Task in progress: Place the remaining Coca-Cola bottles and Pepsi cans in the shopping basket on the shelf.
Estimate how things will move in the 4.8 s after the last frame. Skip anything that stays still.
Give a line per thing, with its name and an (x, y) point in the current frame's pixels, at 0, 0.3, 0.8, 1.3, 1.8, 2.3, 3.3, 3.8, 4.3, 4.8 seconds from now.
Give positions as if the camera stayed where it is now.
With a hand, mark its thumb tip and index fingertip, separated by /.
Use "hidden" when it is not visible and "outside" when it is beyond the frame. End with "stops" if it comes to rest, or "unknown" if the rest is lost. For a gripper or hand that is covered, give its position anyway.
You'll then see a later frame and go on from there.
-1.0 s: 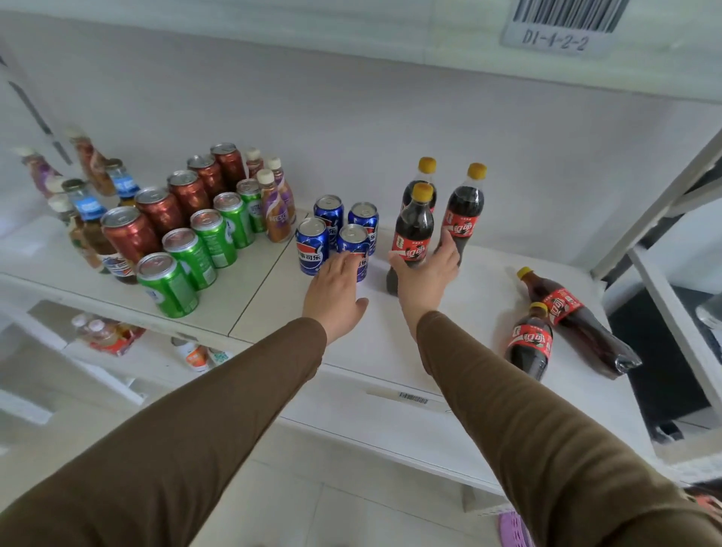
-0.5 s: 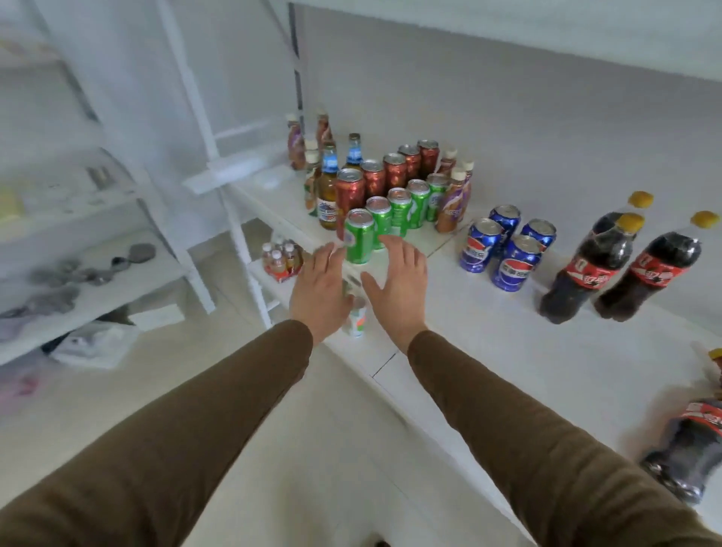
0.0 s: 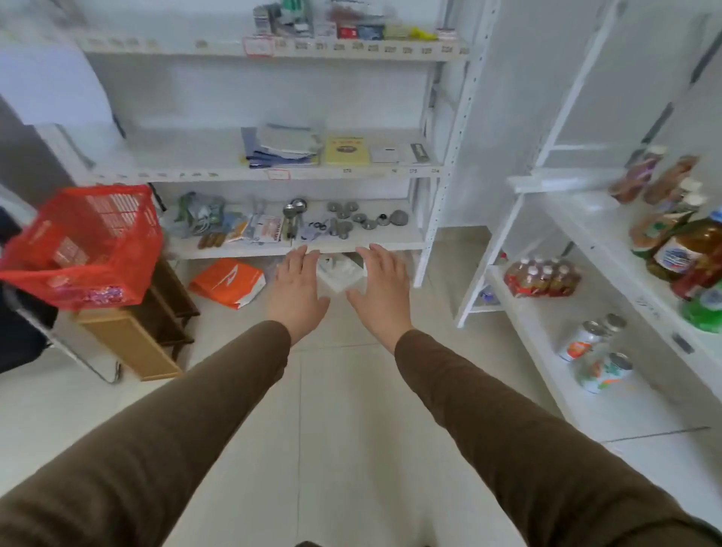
blue Pepsi can: hidden hidden hidden hidden hidden hidden (122, 174) (288, 203) (476, 261) outside
blue Pepsi can: (107, 295) (107, 295) (107, 295) (107, 295) (107, 295) (100, 295) (157, 181) (310, 217) (507, 290) outside
left hand: (326, 297)/(313, 251) (202, 284)/(182, 246) (48, 257)/(27, 232) (29, 240)/(16, 223) (59, 277)/(70, 261) (63, 285)/(74, 278) (119, 182)/(132, 164) (289, 196)/(301, 193) (495, 244)/(503, 246) outside
right hand: (350, 287)/(361, 248) (224, 274)/(227, 235) (85, 241)/(89, 216) (57, 238)/(65, 224) (91, 285)/(105, 274) (99, 294)/(111, 284) (141, 181)/(164, 177) (294, 206)/(322, 215) (491, 270)/(524, 291) outside

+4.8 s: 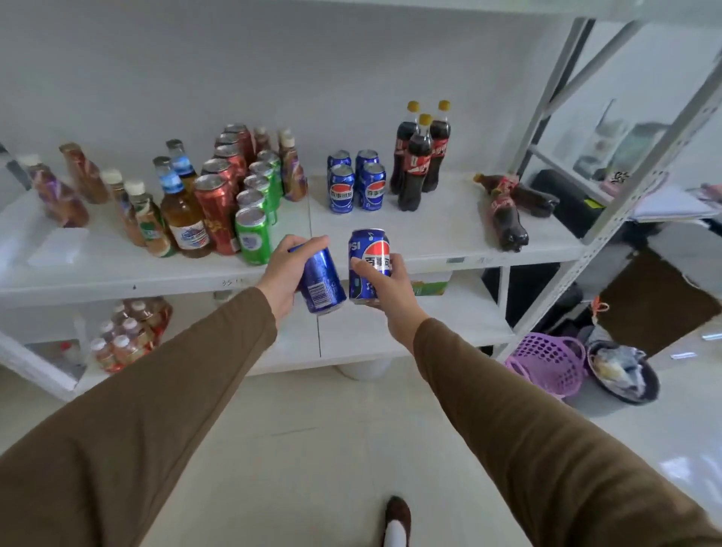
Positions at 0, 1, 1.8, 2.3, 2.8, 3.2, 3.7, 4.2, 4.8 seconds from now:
blue Pepsi can: (319, 279) (349, 206) (345, 207) (352, 204) stops
blue Pepsi can: (369, 265) (380, 202) stops
Coca-Cola bottle with yellow cap: (505, 219) (505, 219) (505, 219) (505, 219) (505, 219) (511, 217) (503, 200) (454, 176) (438, 178)
Coca-Cola bottle with yellow cap: (525, 196) (525, 196) (525, 196) (525, 196) (525, 196) (509, 189) (505, 178) (461, 163) (446, 164)
left hand: (330, 237)/(314, 250) (366, 200)/(344, 187) (364, 226)/(342, 207) (390, 220)/(360, 178) (495, 206)/(480, 169) (520, 210)/(483, 206) (509, 201)/(489, 201) (457, 190)/(433, 172) (442, 196)/(417, 175)
right hand: (354, 261)/(372, 256) (369, 209)/(383, 192) (365, 214)/(381, 199) (397, 218)/(412, 190) (502, 184)/(507, 166) (514, 193)/(521, 185) (506, 188)/(514, 178) (458, 181)/(467, 167) (442, 183)/(452, 164)

